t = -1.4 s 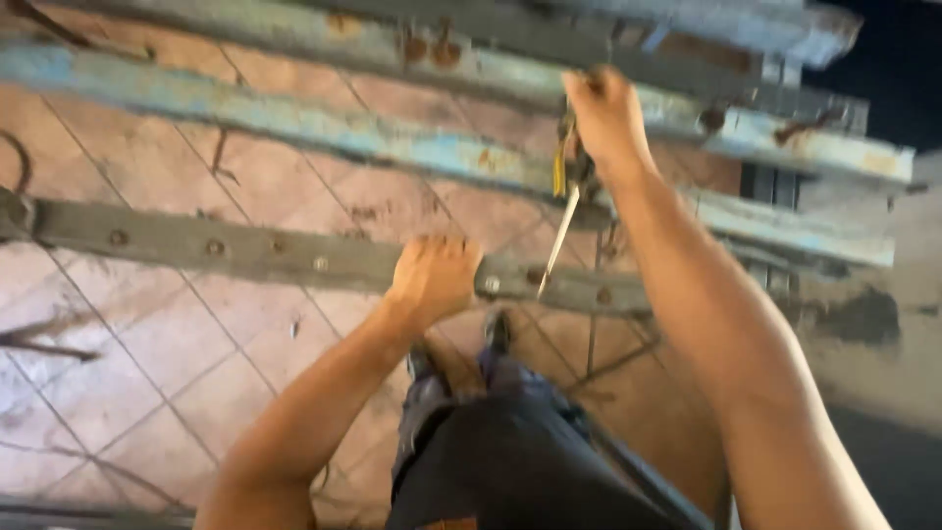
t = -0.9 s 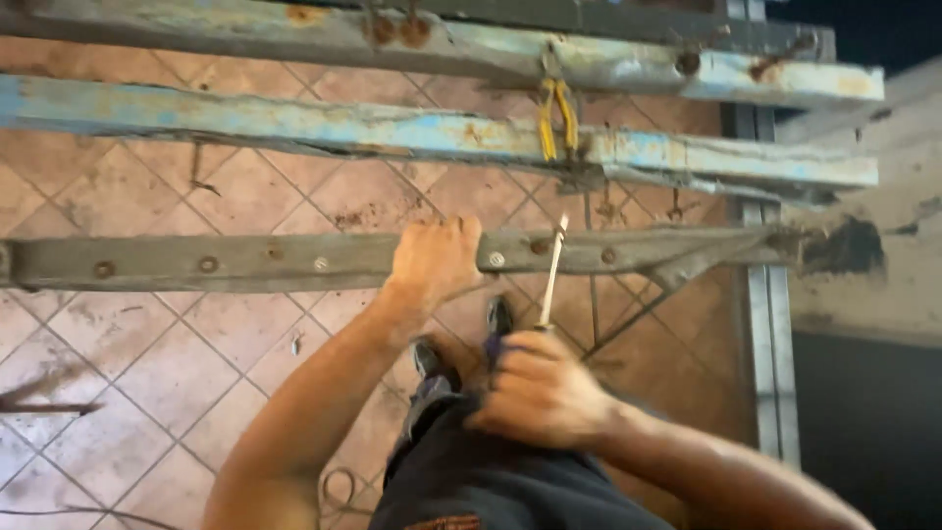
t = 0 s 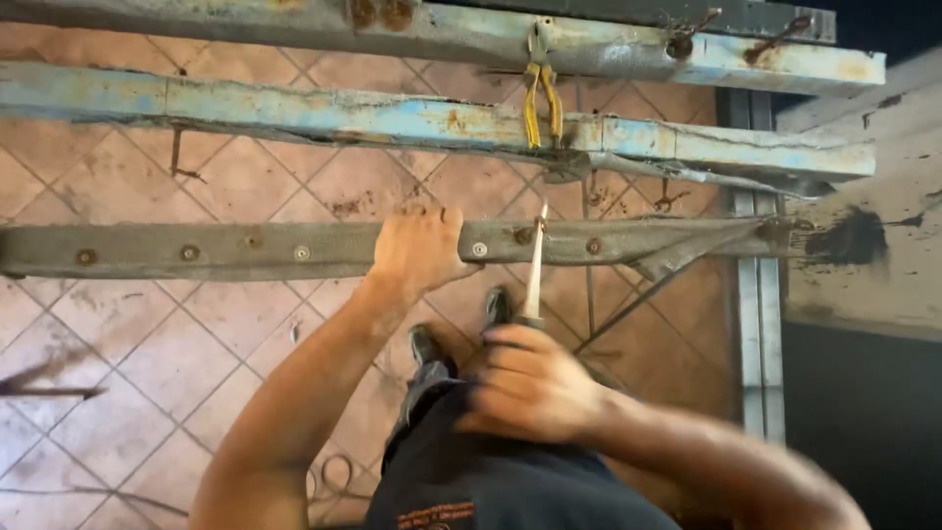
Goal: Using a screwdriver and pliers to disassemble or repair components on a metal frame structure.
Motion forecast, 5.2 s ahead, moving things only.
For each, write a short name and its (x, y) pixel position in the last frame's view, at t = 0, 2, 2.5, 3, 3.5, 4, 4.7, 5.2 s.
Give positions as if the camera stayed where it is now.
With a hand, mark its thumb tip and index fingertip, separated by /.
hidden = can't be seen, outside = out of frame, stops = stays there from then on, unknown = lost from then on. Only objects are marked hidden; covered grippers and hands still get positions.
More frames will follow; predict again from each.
black and yellow screwdriver: (533, 305) (465, 246) (533, 175) (619, 208) (585, 292) (524, 309) (535, 310) (536, 313)
left hand: (483, 263)/(447, 229) (490, 269)/(443, 235) (472, 268)/(443, 227) (483, 264)/(445, 231) (484, 261)/(444, 229) (475, 257)/(437, 236) (480, 274)/(448, 229) (476, 253)/(494, 245)
right hand: (467, 422)/(495, 403) (351, 266)/(360, 268) (523, 99)/(525, 76) (678, 181)/(719, 176) (610, 344)/(607, 331) (495, 365)/(506, 357) (495, 409)/(511, 389) (527, 397)/(529, 340)

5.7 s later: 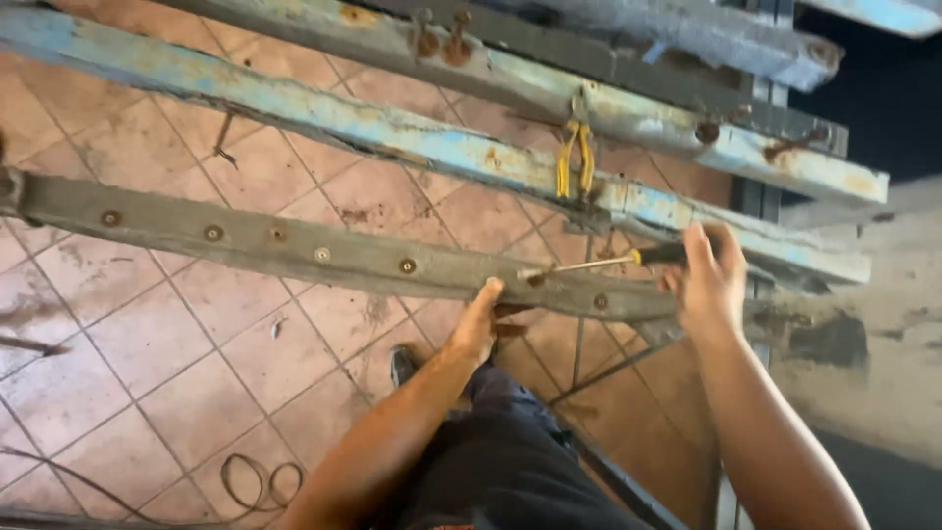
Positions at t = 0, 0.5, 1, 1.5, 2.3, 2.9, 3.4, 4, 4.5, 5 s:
black and yellow screwdriver: (630, 259) (494, 307) (572, 344) (564, 353) (574, 348) (574, 350) (573, 349) (571, 348) (579, 336) (627, 275)
yellow-handled pliers: (577, 146) (577, 146) (577, 146) (587, 133) (492, 349) (506, 350) (513, 340) (508, 339) (511, 343) (516, 341)
left hand: (502, 276)/(507, 273) (492, 286)/(504, 278) (504, 302)/(515, 302) (626, 185)/(587, 101) (510, 351)/(503, 333) (526, 343)/(523, 327) (527, 335)/(537, 311) (530, 331)/(532, 321) (525, 315)/(534, 337) (529, 316)/(538, 333)
right hand: (688, 224)/(688, 225) (390, 344)/(407, 339) (567, 406)/(577, 374) (557, 415)/(564, 375) (566, 414)/(571, 372) (565, 413)/(568, 374) (565, 416)/(569, 375) (564, 416)/(567, 374) (587, 408)/(596, 371) (685, 287)/(682, 267)

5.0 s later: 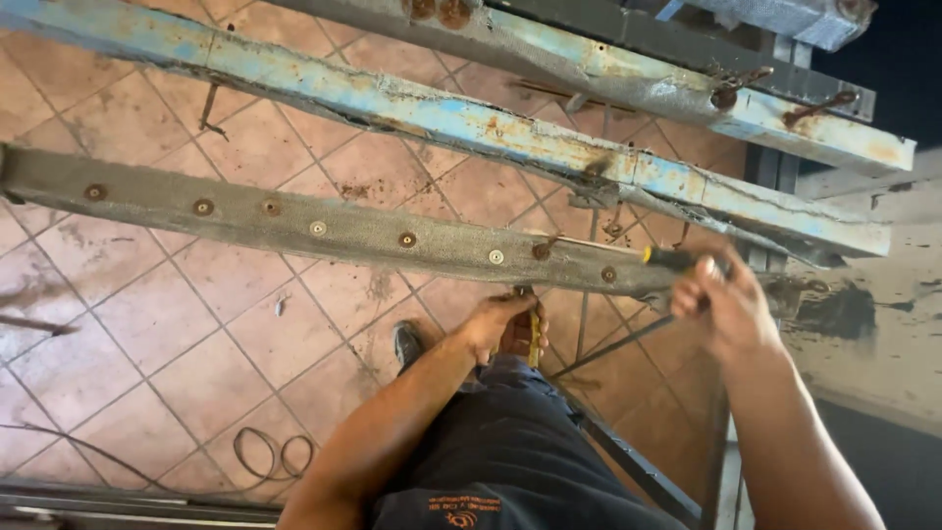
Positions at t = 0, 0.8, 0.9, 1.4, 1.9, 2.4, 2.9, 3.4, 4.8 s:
black and yellow screwdriver: (636, 253) (513, 332) (538, 341) (611, 189) (501, 332) (632, 268) (641, 215) (629, 198) (612, 258)
rusty eye bolt: (549, 244) (550, 268) (550, 263) (543, 246) (555, 273) (549, 233) (550, 220) (547, 217) (547, 258)
left hand: (534, 296)/(543, 314) (546, 316)/(549, 322) (539, 305)/(545, 318) (542, 299)/(541, 313) (553, 300)/(553, 322) (566, 305)/(559, 313) (554, 300)/(558, 313) (538, 303)/(543, 315) (543, 303)/(550, 311)
right hand: (697, 265)/(694, 245) (428, 400)/(440, 396) (474, 426)/(492, 417) (633, 140)/(646, 139) (404, 401)/(429, 398) (692, 308)/(683, 300) (743, 195)/(722, 209) (688, 162)/(682, 181) (698, 226)/(688, 242)

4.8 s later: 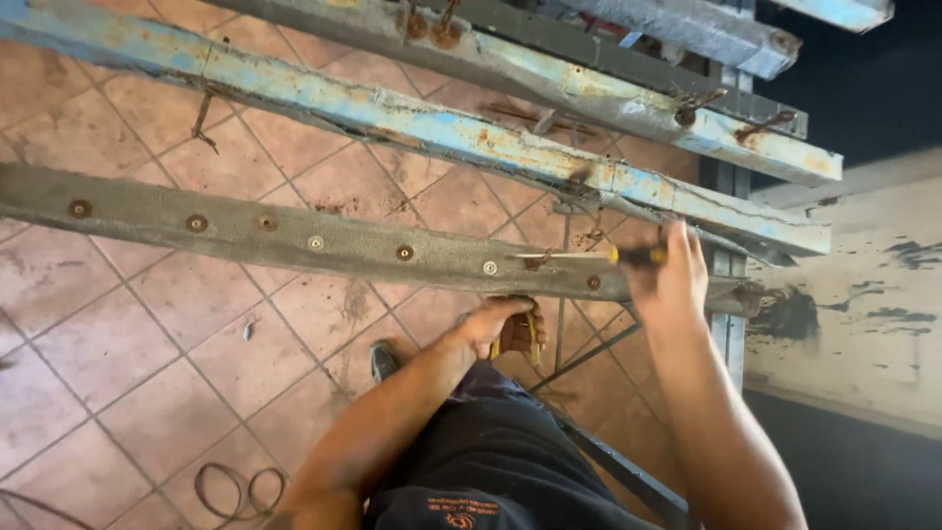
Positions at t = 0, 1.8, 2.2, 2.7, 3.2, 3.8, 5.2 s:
black and yellow screwdriver: (605, 255) (584, 279) (544, 207) (573, 294) (484, 266) (559, 207) (538, 261)
yellow-handled pliers: (517, 327) (521, 331) (518, 331) (516, 329) (491, 356) (507, 329) (496, 339)
left hand: (535, 306)/(541, 313) (539, 307)/(540, 316) (531, 306)/(536, 318) (546, 303)/(546, 308) (485, 280)/(464, 279) (525, 309)/(528, 315) (520, 301)/(526, 301)
right hand: (682, 221)/(674, 236) (628, 303)/(633, 294) (535, 123)/(528, 144) (610, 339)/(608, 310) (414, 259)/(419, 278) (593, 137)/(618, 121) (460, 272)/(432, 252)

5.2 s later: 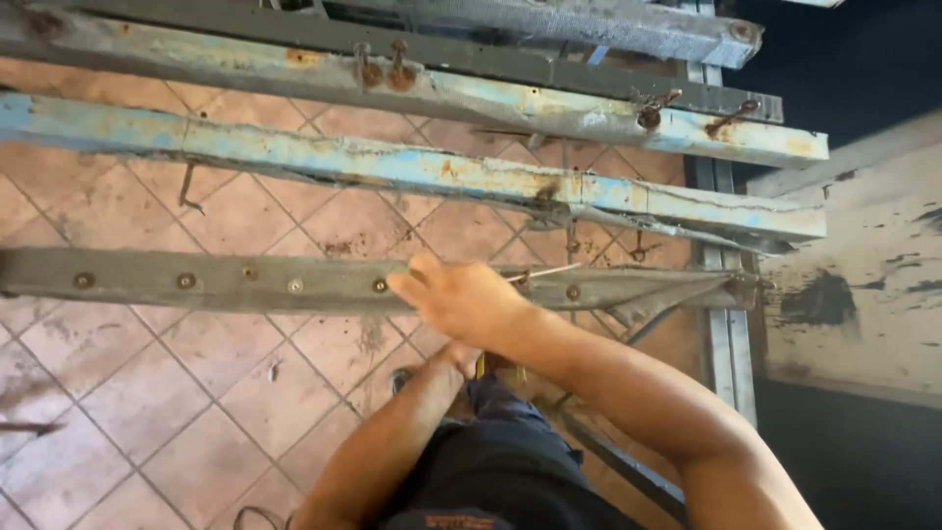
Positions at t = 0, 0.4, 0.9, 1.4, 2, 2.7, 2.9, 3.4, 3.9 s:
black and yellow screwdriver: (509, 280) (541, 224) (575, 164) stops
left hand: (508, 319)/(517, 318) (496, 321)/(506, 314) (509, 326)/(514, 340) (532, 341)/(524, 343) (508, 330)/(511, 338) stops
right hand: (426, 301)/(397, 285) (382, 256)/(375, 218) (548, 106)/(565, 88) (503, 278)/(537, 290) (516, 293)/(528, 288) (500, 294)/(525, 297) (499, 303)/(528, 298) (501, 285)/(527, 298) (502, 296)/(516, 292)

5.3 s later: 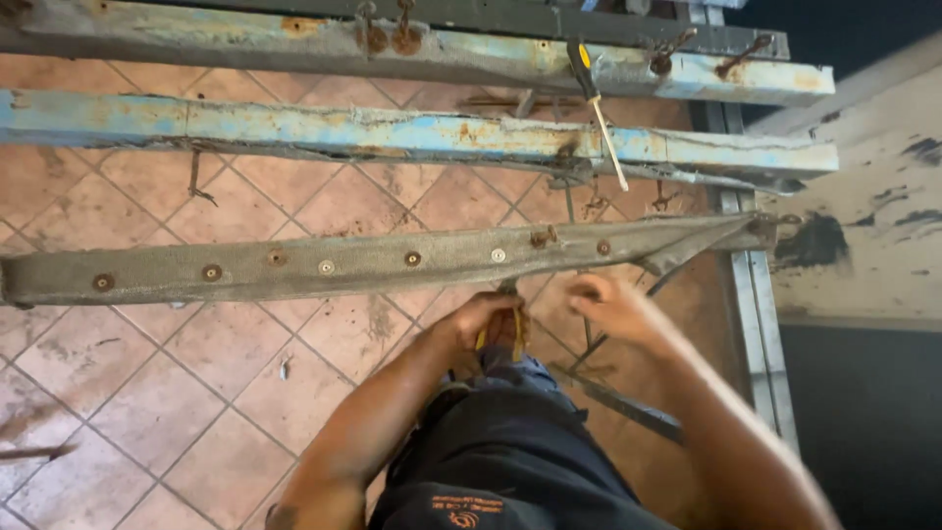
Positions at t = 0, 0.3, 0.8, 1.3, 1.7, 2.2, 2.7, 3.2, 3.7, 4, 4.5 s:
yellow-handled pliers: (503, 319) (494, 323) (494, 337) (495, 343) (472, 237) (495, 157) (498, 80) (491, 92) stops
rusty eye bolt: (546, 236) (546, 236) (546, 236) (546, 236) (546, 236) (546, 236) (546, 236) (537, 226) (552, 238) (553, 231) (553, 267)
left hand: (521, 297)/(525, 308) (522, 314)/(521, 330) (523, 338)/(516, 335) (515, 350)/(513, 352) (494, 226)/(507, 230) (540, 143)/(515, 136) (519, 68)/(495, 59) (551, 234)/(546, 220) (563, 230)/(557, 225) (557, 231)/(554, 219) (468, 287)/(517, 252)
right hand: (567, 294)/(566, 290) (514, 282)/(514, 275) (519, 294)/(520, 281) (533, 307)/(537, 289) (582, 290)/(575, 291) (584, 289)/(585, 310) (562, 285)/(561, 295) (525, 260)/(533, 280) (550, 265)/(557, 239) (537, 244)/(542, 224) (547, 280)/(548, 268)

